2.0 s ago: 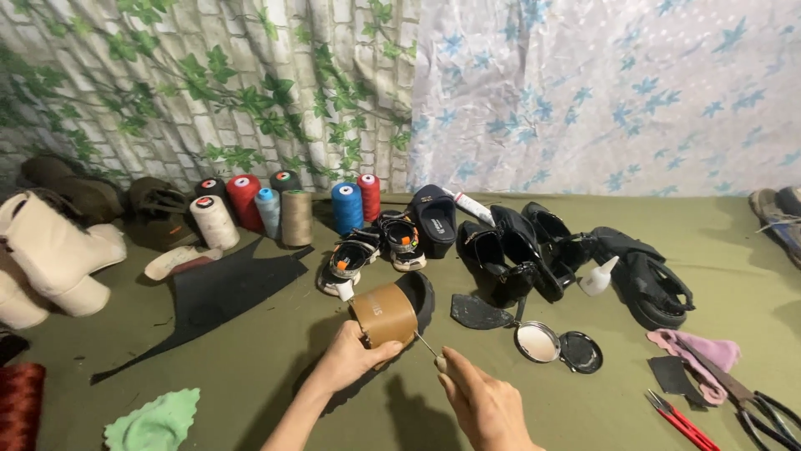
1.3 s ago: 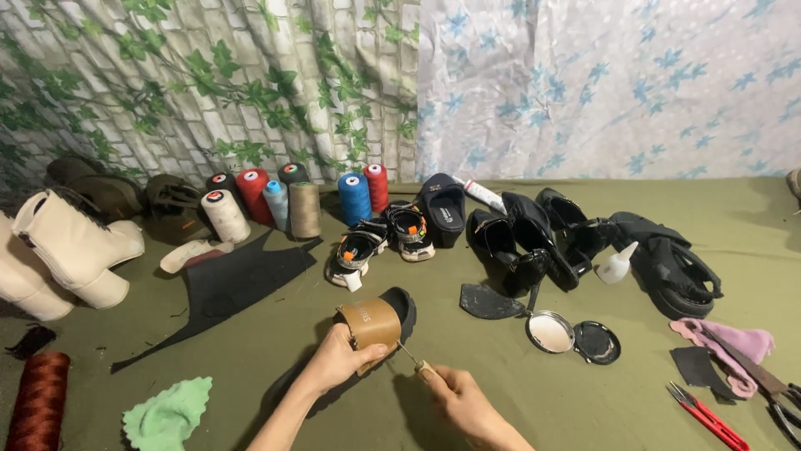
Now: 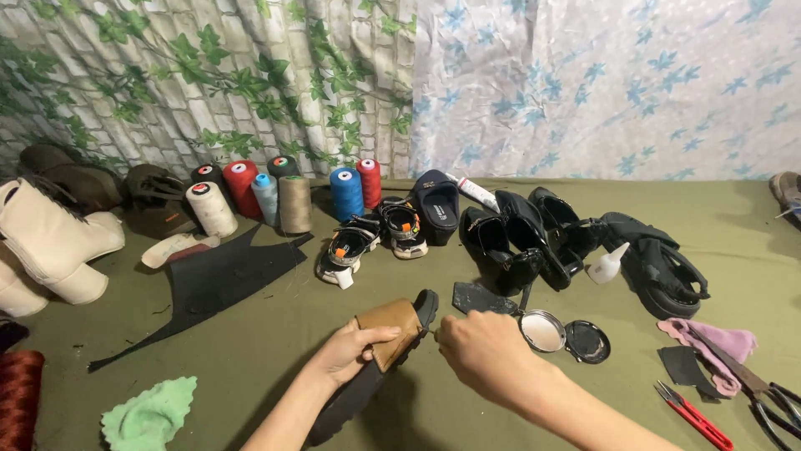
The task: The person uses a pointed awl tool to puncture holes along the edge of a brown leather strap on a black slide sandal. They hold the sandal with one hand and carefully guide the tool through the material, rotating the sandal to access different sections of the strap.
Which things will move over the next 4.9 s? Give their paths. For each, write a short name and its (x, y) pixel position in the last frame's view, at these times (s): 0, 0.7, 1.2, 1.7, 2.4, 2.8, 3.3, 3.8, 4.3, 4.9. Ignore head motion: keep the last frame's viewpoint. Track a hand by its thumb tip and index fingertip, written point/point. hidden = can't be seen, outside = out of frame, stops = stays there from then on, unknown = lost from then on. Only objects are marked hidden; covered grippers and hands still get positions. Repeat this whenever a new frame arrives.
black slide sandal with brown strap: (382, 351) (376, 338) (377, 339) (378, 341) (397, 348) (380, 350) (369, 336) (357, 330) (353, 336) (366, 336)
wooden-handled awl: (439, 335) (425, 311) (426, 312) (435, 319) (460, 365) (448, 370) (436, 361) (418, 359) (414, 364) (426, 367)
left hand: (398, 334)/(396, 332) (394, 319)/(398, 310) (397, 319)/(401, 312) (398, 324)/(379, 332) (421, 350)/(421, 336) (405, 357)/(412, 321) (395, 351)/(398, 321) (379, 345)/(389, 310) (372, 363)/(366, 347) (365, 352)/(375, 332)
right hand: (444, 342)/(464, 345) (431, 312)/(459, 324) (437, 313)/(454, 322) (440, 324)/(463, 334) (459, 369)/(455, 386) (445, 378)/(455, 396) (434, 374)/(434, 356) (417, 373)/(420, 356) (412, 374)/(401, 377) (417, 380)/(437, 387)

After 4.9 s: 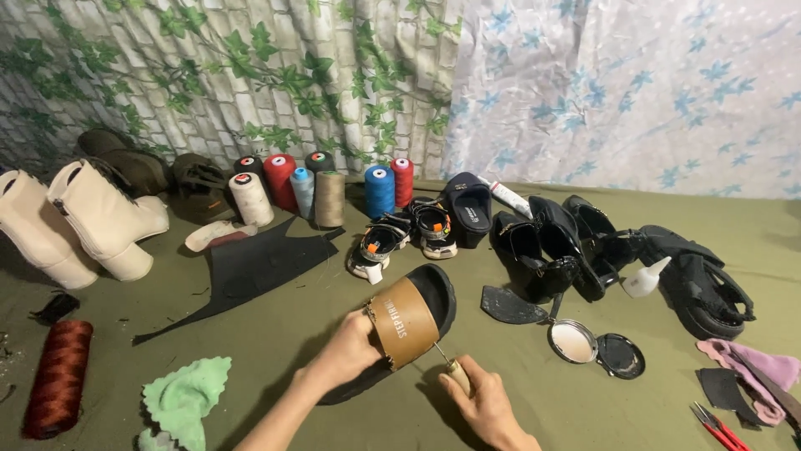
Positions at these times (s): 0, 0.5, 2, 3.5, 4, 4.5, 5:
wooden-handled awl: (452, 366) (455, 363) (454, 364) (452, 359) (448, 366) (442, 347) (450, 360)
left hand: (395, 345)/(405, 326) (358, 315)/(362, 311) (377, 336)/(378, 340) (381, 340)/(380, 337) (387, 334)/(388, 331) (403, 320)/(411, 298) (377, 332)/(375, 320)
right hand: (443, 378)/(462, 387) (450, 371)/(465, 388) (450, 373)/(458, 382) (449, 367)/(440, 366) (441, 373)/(435, 325) (435, 349)/(429, 311) (455, 376)/(429, 327)

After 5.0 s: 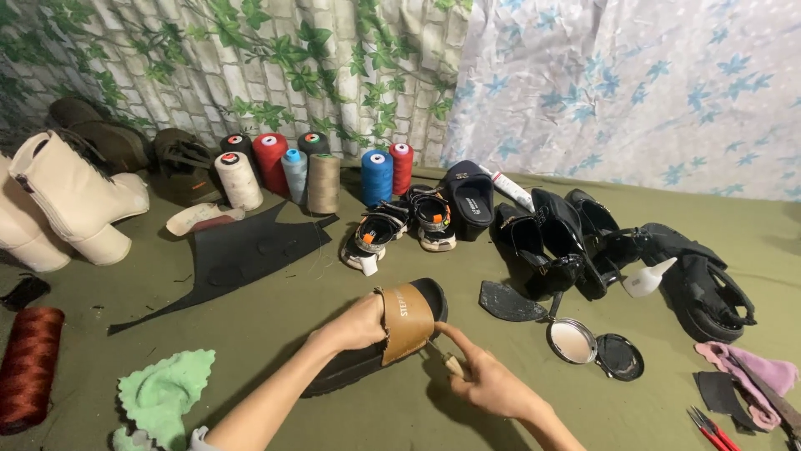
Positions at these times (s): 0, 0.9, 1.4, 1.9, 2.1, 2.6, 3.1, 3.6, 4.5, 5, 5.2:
black slide sandal with brown strap: (394, 330) (386, 349) (382, 347) (383, 339) (382, 342) (383, 344) (384, 346) (384, 345) (385, 347) (384, 382) (385, 387)
wooden-handled awl: (451, 362) (450, 389) (442, 386) (441, 380) (439, 382) (439, 382) (437, 386) (435, 385) (439, 386) (456, 417) (459, 423)
left hand: (373, 328)/(371, 315) (398, 327)/(405, 326) (375, 339)/(385, 338) (364, 349)/(359, 340) (386, 351)/(381, 356) (366, 352)/(360, 342) (363, 361)/(359, 340) (364, 363)/(360, 341) (360, 360)/(356, 340) (382, 388)/(393, 389) (395, 385)/(407, 385)
right hand: (456, 379)/(429, 326) (455, 409)/(429, 342) (443, 404)/(425, 336) (446, 404)/(428, 334) (445, 404)/(425, 336) (439, 400)/(419, 332) (442, 407)/(419, 343) (437, 406)/(421, 346) (443, 410)/(428, 341) (471, 449)/(432, 371) outside/(433, 372)

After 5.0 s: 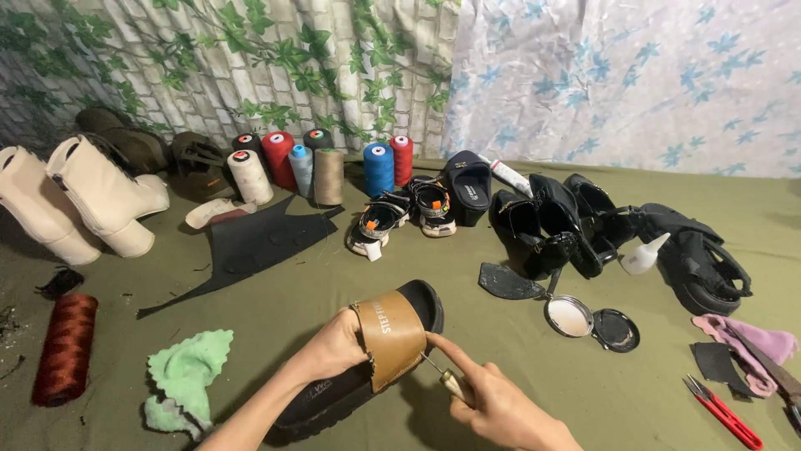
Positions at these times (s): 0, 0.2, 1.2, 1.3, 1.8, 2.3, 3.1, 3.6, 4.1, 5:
black slide sandal with brown strap: (380, 347) (380, 350) (382, 346) (383, 347) (381, 359) (378, 352) (372, 325) (377, 328) (380, 340) (369, 342)
wooden-handled awl: (447, 377) (449, 381) (451, 374) (451, 375) (445, 386) (440, 383) (425, 351) (433, 350) (442, 364) (430, 372)
left hand: (379, 353)/(388, 353) (390, 350)/(401, 348) (396, 351)/(399, 338) (395, 347)/(398, 334) (386, 347)/(386, 335) (380, 346)/(387, 326) (368, 337)/(367, 340) (375, 338)/(378, 338) (388, 342)/(403, 336) (370, 329)/(366, 337)
right hand: (461, 405)/(425, 337) (462, 408)/(424, 337) (467, 396)/(422, 332) (468, 396)/(421, 333) (439, 391)/(423, 342) (438, 392)/(421, 336) (428, 371)/(411, 310) (435, 370)/(415, 313) (456, 386)/(422, 328) (431, 391)/(414, 328)

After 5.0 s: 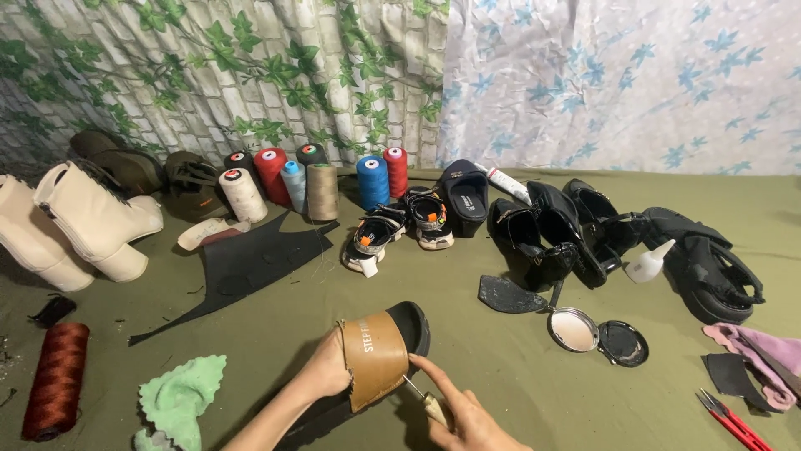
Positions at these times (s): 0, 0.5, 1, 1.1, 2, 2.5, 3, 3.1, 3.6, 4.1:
black slide sandal with brown strap: (364, 367) (355, 363) (360, 322) (364, 313) (376, 308) stops
wooden-handled awl: (428, 400) (415, 397) (412, 367) (411, 357) (419, 351) (422, 357) (428, 343) (426, 344) (429, 352) (431, 357)
left hand: (366, 354)/(361, 362) (344, 369)/(361, 354) (361, 332)/(373, 334) (355, 318)/(364, 329) (409, 313)/(373, 316) (413, 316)/(374, 324) (412, 308)/(375, 314) (413, 306)/(374, 313) (413, 310)/(375, 317) (413, 313)/(376, 322)
right hand: (429, 420)/(410, 352) (416, 418)/(400, 348) (407, 382)/(412, 328) (405, 373)/(416, 335) (411, 360)/(408, 357) (418, 354)/(409, 361) (431, 344)/(424, 348) (434, 345)/(423, 345) (428, 349)/(428, 373) (437, 380)/(442, 375)

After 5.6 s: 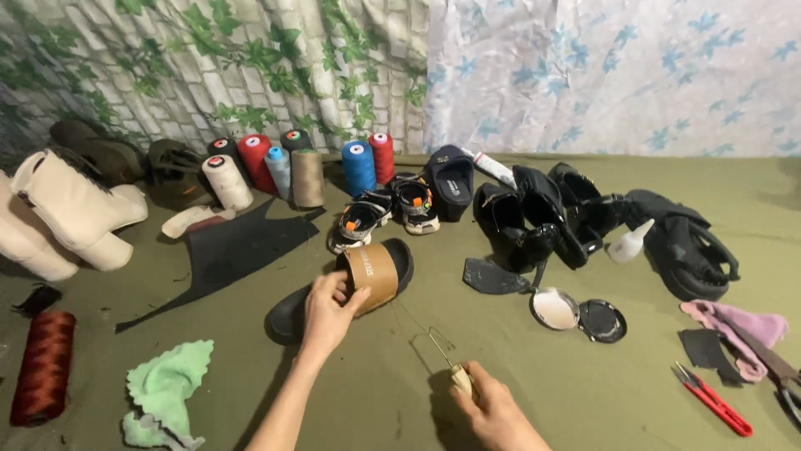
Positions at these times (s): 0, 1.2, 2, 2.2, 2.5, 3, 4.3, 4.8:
wooden-handled awl: (457, 371) (443, 336) (434, 345) (436, 347) (452, 340) (472, 312) stops
short piece of thin thread: (438, 338) (424, 300) (401, 305) (402, 298) hidden hidden (437, 344) (435, 335)
left hand: (366, 292)/(347, 275) (406, 315)/(413, 317) (402, 305)/(402, 306) (397, 302)/(398, 305) (376, 292)/(378, 297) (431, 348)/(430, 349) (434, 351)/(433, 351) (426, 340)/(428, 330)
right hand: (455, 387)/(462, 392) (446, 353)/(449, 343) (433, 355)/(439, 342) (439, 364)/(438, 352) (453, 359)/(456, 344) (439, 314)/(432, 315) (433, 350)/(440, 350) (477, 327)/(480, 337)

